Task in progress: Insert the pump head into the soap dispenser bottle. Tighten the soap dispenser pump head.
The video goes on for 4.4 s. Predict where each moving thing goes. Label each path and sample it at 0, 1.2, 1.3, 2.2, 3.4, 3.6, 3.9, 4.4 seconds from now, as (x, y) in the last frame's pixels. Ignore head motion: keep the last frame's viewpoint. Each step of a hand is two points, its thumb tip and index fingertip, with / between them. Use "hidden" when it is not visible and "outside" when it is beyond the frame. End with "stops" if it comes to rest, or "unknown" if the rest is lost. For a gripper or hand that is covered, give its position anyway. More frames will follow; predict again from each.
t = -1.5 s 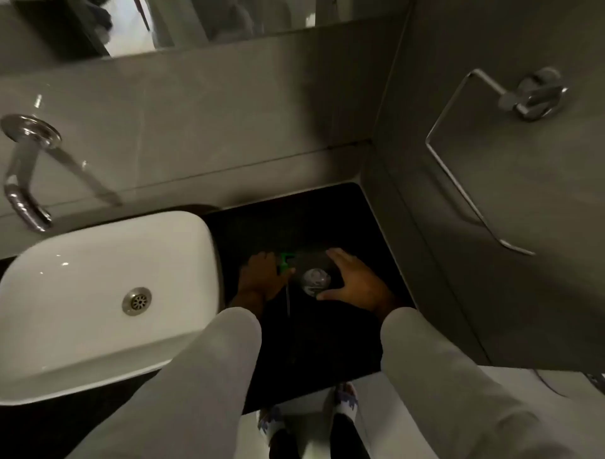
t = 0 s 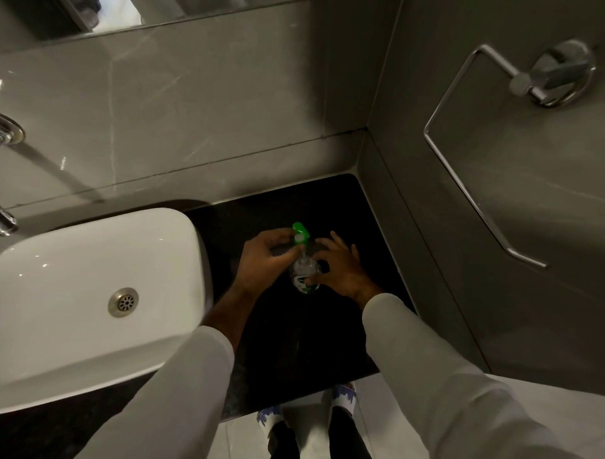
green soap dispenser pump head: (301, 237) (308, 250) (304, 251) (302, 251) stops
left hand: (301, 249)/(297, 235) (306, 268)/(290, 237) (311, 267)/(297, 246) (310, 262)/(303, 252) (304, 265)/(303, 244) (302, 265)/(302, 245) (300, 255)/(307, 235) (298, 252)/(311, 247)
right hand: (306, 280)/(308, 264) (308, 276)/(311, 261) (308, 274)/(310, 263) (307, 273)/(310, 260) (306, 271)/(308, 250) (306, 271)/(305, 250) (306, 274)/(307, 252) (306, 276)/(308, 261)

